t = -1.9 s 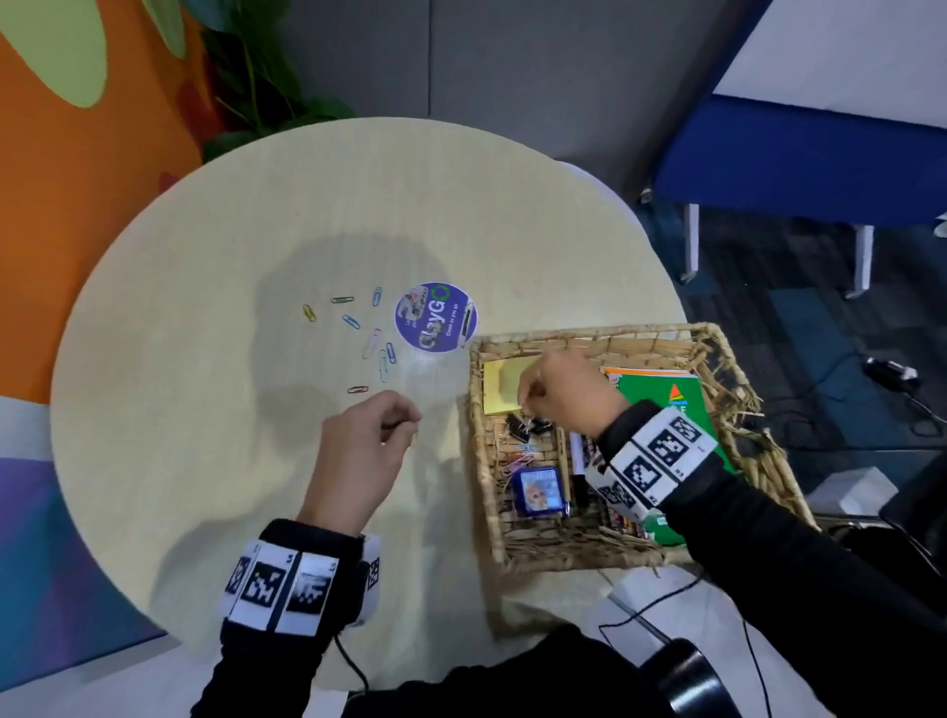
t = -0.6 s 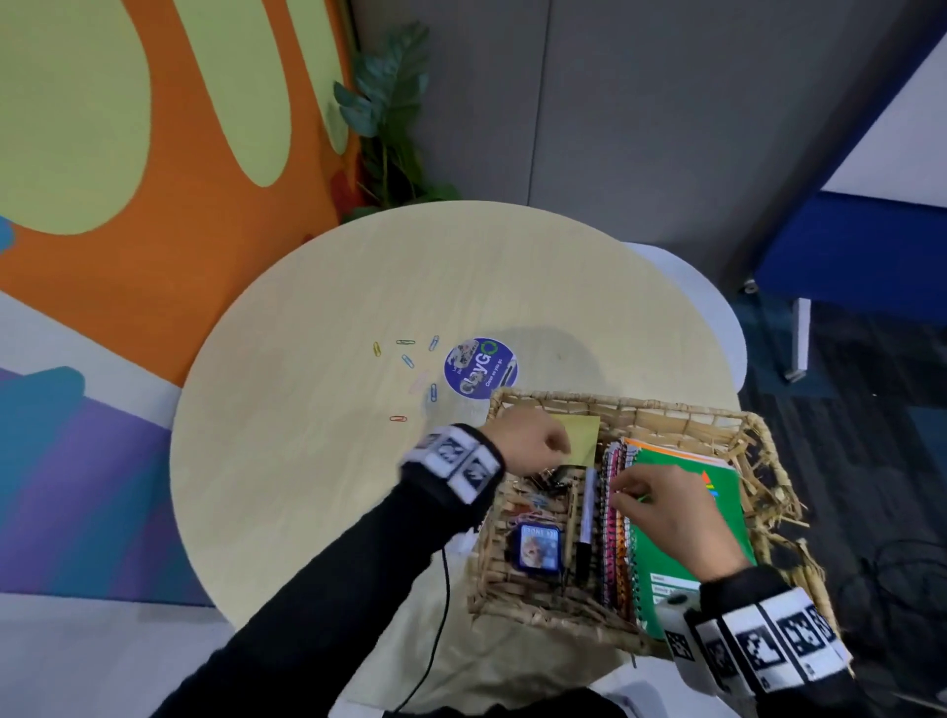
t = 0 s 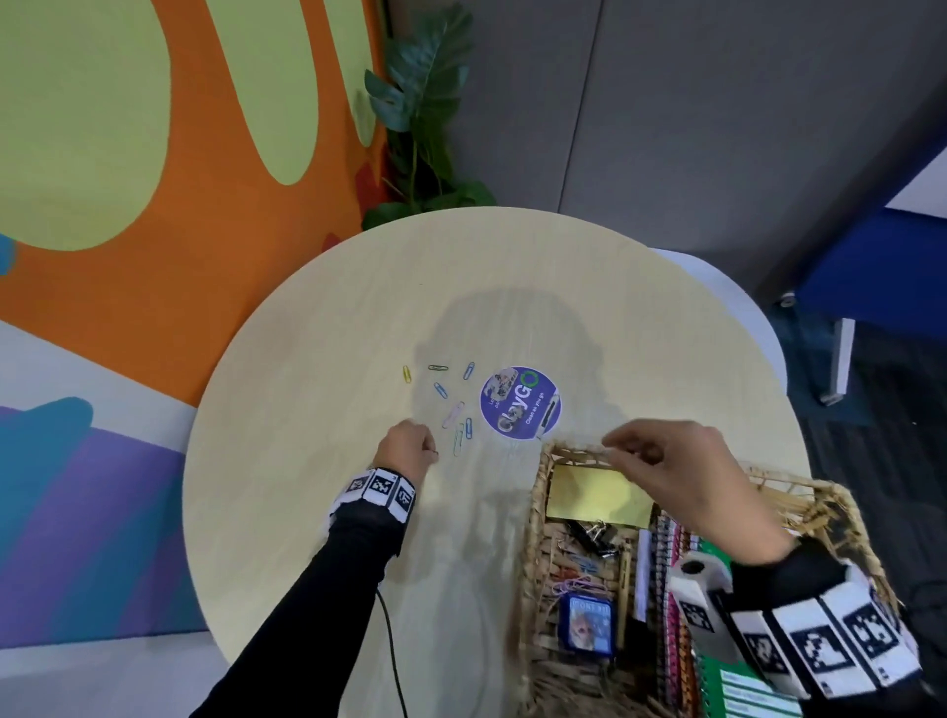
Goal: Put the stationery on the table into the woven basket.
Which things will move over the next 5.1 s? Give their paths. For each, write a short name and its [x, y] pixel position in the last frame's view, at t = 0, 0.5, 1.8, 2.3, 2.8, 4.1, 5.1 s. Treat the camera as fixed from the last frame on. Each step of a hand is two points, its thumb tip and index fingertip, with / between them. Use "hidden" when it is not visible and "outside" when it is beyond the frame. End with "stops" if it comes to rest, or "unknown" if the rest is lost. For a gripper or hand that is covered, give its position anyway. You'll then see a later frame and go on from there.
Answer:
yellow paper clip: [407, 375] [407, 375] [407, 375] [407, 375] [407, 375] hidden [519, 483]
left hand: [433, 456]/[430, 454] [428, 437]/[437, 436] [576, 536]/[598, 541] [570, 578]/[572, 595] [577, 480]/[594, 483] [395, 373]/[401, 384] [518, 469]/[533, 471]
right hand: [605, 450]/[596, 446] [474, 345]/[470, 348] [606, 549]/[598, 551] [689, 587]/[696, 600] [681, 550]/[675, 553] [440, 357]/[441, 360] [614, 540]/[596, 550]

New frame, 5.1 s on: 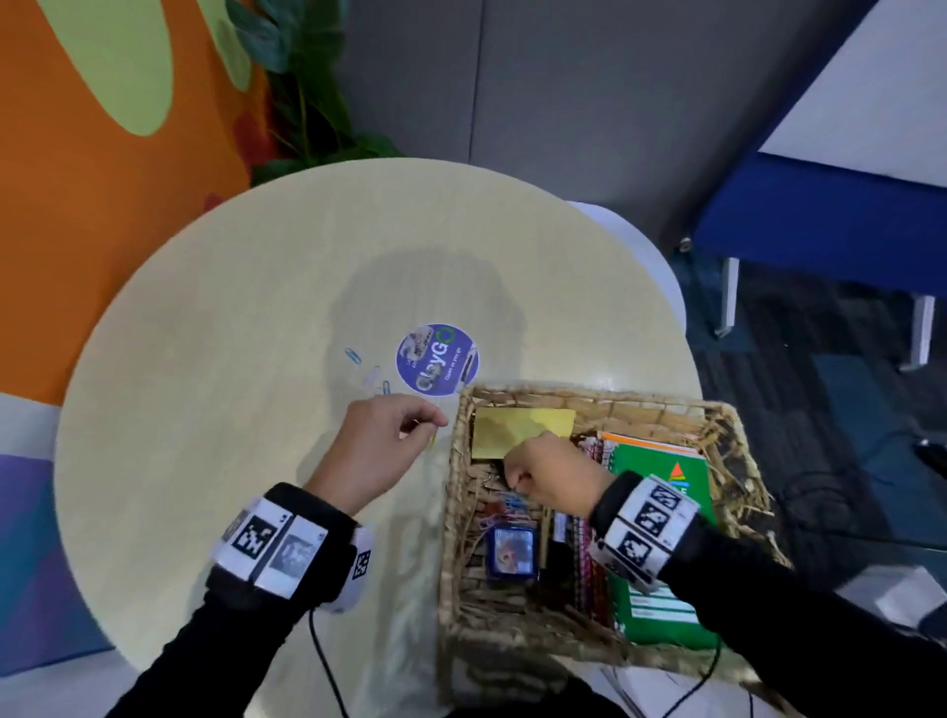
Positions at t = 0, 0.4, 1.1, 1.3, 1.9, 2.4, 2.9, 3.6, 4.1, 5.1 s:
left hand: [430, 422]/[446, 421] [486, 499]/[505, 502] [518, 426]/[520, 431] [388, 363]/[394, 364] [363, 366]/[350, 386] [322, 429]/[323, 441] [346, 440]/[341, 448] [459, 448]/[467, 446] [536, 496]/[534, 502] [375, 409]/[364, 408]
right hand: [531, 476]/[516, 488] [529, 492]/[530, 478] [595, 492]/[587, 489] [561, 417]/[552, 410] [391, 305]/[390, 314] [360, 354]/[363, 349] [350, 328]/[357, 325] [525, 491]/[519, 478] [582, 488]/[601, 503] [439, 348]/[432, 359]

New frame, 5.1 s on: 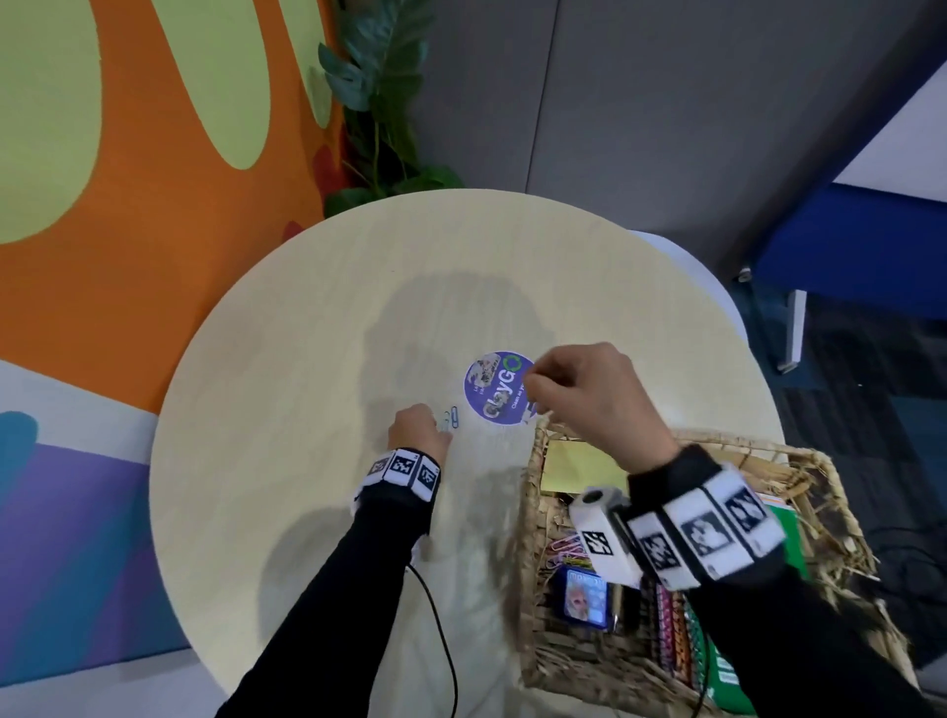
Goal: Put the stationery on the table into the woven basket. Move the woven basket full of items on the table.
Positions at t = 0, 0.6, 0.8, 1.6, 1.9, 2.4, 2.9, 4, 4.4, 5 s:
woven basket of stationery: [688, 570] [688, 570] [688, 570] [688, 570] [688, 570] [688, 570] [688, 570] [585, 490] [385, 400] [275, 380]
pale teal paper clip: [445, 423] [408, 408] [373, 428] [446, 456] [550, 504] hidden hidden hidden hidden hidden
left hand: [445, 434]/[433, 433] [392, 421]/[396, 429] [361, 440]/[362, 447] [451, 463]/[455, 460] [540, 505]/[540, 500] [594, 516]/[593, 528] [619, 515]/[605, 516] [417, 583]/[437, 538] [263, 527]/[255, 502] [241, 468]/[223, 466]
right hand: [531, 382]/[522, 392] [458, 410]/[464, 404] [456, 403]/[470, 398] [586, 507]/[581, 502] [593, 527]/[583, 517] [773, 578]/[781, 587] [940, 678]/[941, 682] [783, 555]/[797, 599] [553, 331]/[546, 356] [371, 253]/[375, 272]

